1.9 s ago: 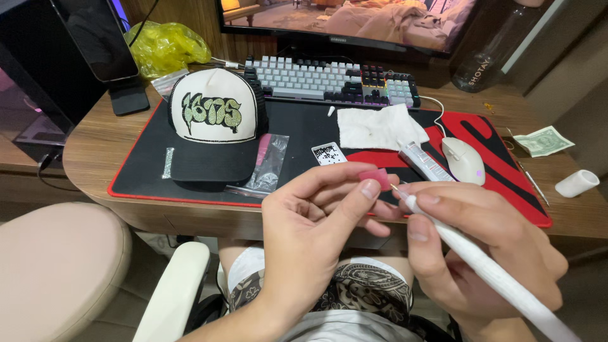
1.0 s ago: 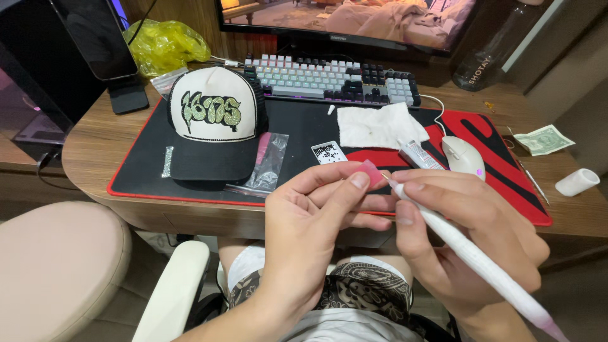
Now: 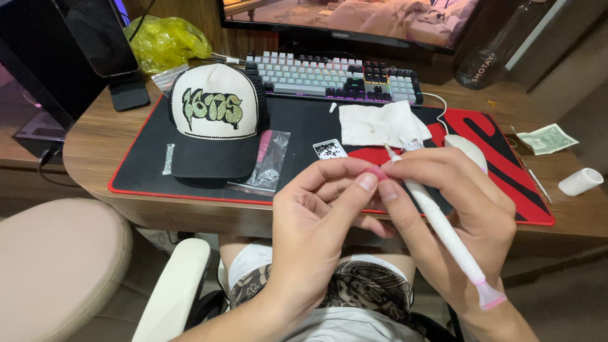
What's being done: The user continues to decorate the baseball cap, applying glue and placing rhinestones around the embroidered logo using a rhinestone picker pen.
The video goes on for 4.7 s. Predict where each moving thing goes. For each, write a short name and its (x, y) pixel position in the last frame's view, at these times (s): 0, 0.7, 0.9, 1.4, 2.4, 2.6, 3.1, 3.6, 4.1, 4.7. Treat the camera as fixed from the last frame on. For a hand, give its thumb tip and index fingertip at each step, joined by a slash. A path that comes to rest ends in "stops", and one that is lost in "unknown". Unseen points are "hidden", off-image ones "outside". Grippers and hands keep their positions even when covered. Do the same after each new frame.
white rhinestone picker pen: (442, 228) (438, 242) (462, 233) (469, 257) (462, 252) (461, 252) (505, 230) (513, 243) (468, 229) (444, 202)
pink wax square: (376, 174) (388, 189) (391, 179) (359, 179) (361, 177) (360, 179) (359, 179) (386, 191) (396, 186) (388, 172)
left hand: (369, 182)/(372, 175) (381, 191)/(380, 177) (381, 185)/(388, 180) (350, 171)/(355, 177) (352, 168)/(356, 170) (352, 170)/(356, 174) (373, 188)/(368, 180) (386, 207)/(377, 203) (388, 196)/(386, 182) (368, 175)/(378, 170)
right hand: (384, 182)/(386, 174) (396, 196)/(405, 180) (402, 182)/(405, 180) (402, 198)/(402, 186) (393, 197)/(390, 186) (394, 196)/(391, 187) (435, 192)/(449, 182) (448, 209)/(461, 196) (407, 193)/(407, 168) (378, 189)/(388, 162)

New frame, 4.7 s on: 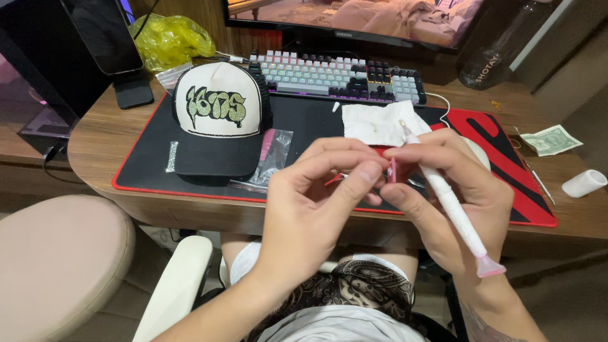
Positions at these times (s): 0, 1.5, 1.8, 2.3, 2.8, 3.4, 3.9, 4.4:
white rhinestone picker pen: (448, 201) (430, 216) (428, 214) (440, 198) (436, 199) (390, 169) (428, 160) (431, 175)
pink wax square: (392, 171) (386, 178) (382, 179) (384, 170) (376, 159) (361, 154) (364, 158) (372, 168)
left hand: (372, 173)/(382, 169) (377, 187)/(376, 179) (374, 186)/(372, 180) (370, 178)/(377, 173) (370, 169)/(372, 169) (352, 158)/(350, 166) (355, 162)/(355, 169) (361, 161)/(371, 170)
right hand: (382, 188)/(392, 161) (375, 189)/(388, 163) (372, 190)/(384, 164) (372, 184)/(379, 160) (382, 164)/(389, 162) (374, 159)/(370, 152) (399, 126)/(379, 127) (381, 170)/(380, 169)

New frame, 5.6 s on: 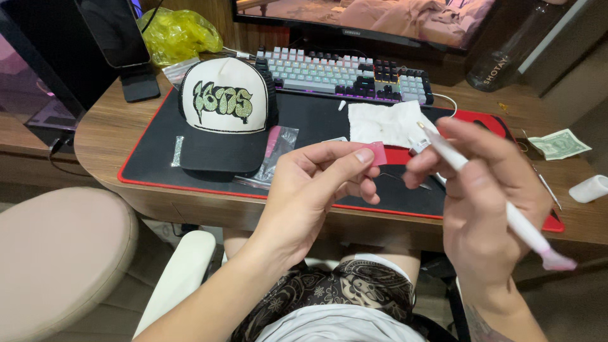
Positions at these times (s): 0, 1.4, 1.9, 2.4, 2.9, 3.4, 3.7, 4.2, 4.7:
white rhinestone picker pen: (494, 195) (477, 241) (475, 241) (471, 236) (465, 230) (456, 225) (450, 222) (456, 224) (459, 218)
pink wax square: (375, 153) (394, 164) (394, 164) (393, 164) (390, 162) (383, 160) stops
left hand: (367, 158)/(375, 156) (391, 179)/(394, 167) (391, 179)/(394, 170) (391, 178)/(394, 169) (385, 175)/(389, 163) (378, 172)/(382, 162) (376, 170)/(379, 161) (378, 172)/(382, 163) (379, 173)/(383, 164)
right hand: (467, 165)/(448, 125) (414, 185)/(424, 186) (413, 185)/(423, 186) (414, 186)/(421, 184) (402, 181)/(411, 180) (396, 180)/(403, 179) (389, 179)/(398, 177) (393, 181)/(405, 178) (394, 179)/(405, 175)

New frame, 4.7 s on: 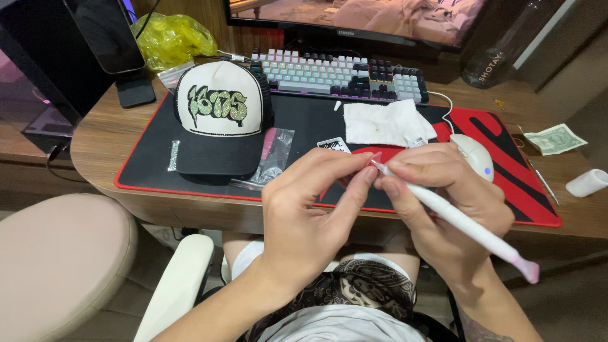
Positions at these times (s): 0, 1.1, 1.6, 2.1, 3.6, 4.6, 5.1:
white rhinestone picker pen: (450, 215) (433, 163) (434, 169) (440, 183) (547, 126) (436, 126) (416, 149)
pink wax square: (373, 159) (381, 169) (385, 171) (395, 181) (397, 186) stops
black and white baseball cap: (220, 117) (220, 117) (220, 117) (220, 117) (220, 117) (220, 117) (212, 102)
left hand: (370, 171)/(373, 163) (373, 173)/(380, 166) (376, 177)/(386, 167) (383, 188)/(391, 175) (386, 168)/(371, 167) (182, 177)/(189, 176) (192, 123)/(189, 120)
right hand: (386, 177)/(396, 173) (418, 159)/(406, 164) (442, 165)/(437, 176) (456, 181)/(441, 184) (521, 105)/(511, 115) (392, 133)/(392, 131) (395, 135)/(391, 124)

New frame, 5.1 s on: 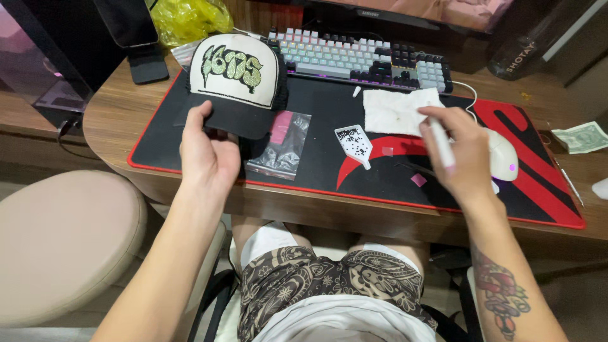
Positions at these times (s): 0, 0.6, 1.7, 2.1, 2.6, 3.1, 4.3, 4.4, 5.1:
white rhinestone picker pen: (441, 143) (454, 135) (404, 145) (388, 148) (390, 167) (390, 167) hidden hidden hidden
black and white baseball cap: (235, 84) (332, 73) (397, 130) (292, 46) (292, 63) (320, 88) (454, 179) (457, 181) (462, 182)
white glue tube: (493, 187) (493, 187) (493, 187) (493, 187) (493, 187) (462, 146) outside outside outside
left hand: (210, 105)/(205, 101) (338, 165)/(341, 151) (360, 182)/(358, 150) (234, 44)/(246, 25) (220, 51)/(247, 29) (259, 81)/(278, 62) (404, 261)/(397, 208) (407, 264)/(407, 215) (423, 258)/(451, 226)
right hand: (422, 127)/(419, 115) (454, 138)/(441, 96) (407, 147)/(421, 131) (386, 160)/(388, 144) (402, 144)/(408, 139) (436, 160)/(456, 135) outside outside outside/(564, 134)

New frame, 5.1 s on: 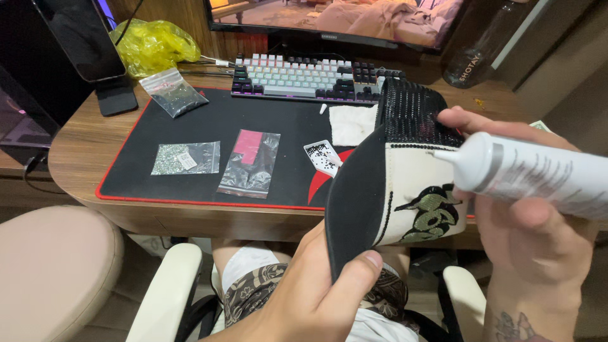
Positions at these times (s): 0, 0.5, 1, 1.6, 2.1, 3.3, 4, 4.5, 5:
white glue tube: (537, 176) (519, 187) (517, 181) (516, 180) (515, 177) (512, 178) (514, 175) stops
left hand: (369, 252)/(396, 221) (366, 238)/(373, 241) (370, 245)/(351, 261) (370, 245)/(369, 258) (369, 246)/(357, 261) (369, 245)/(385, 243) (371, 246)/(391, 234) (372, 250)/(396, 228) (374, 250)/(401, 226)
right hand: (529, 214)/(479, 131) (463, 199)/(445, 160) (458, 192)/(451, 166) (454, 190)/(449, 169) (452, 188)/(447, 170) (450, 187)/(448, 169) (451, 183)/(449, 167) (451, 179)/(454, 169) (449, 174)/(454, 163)

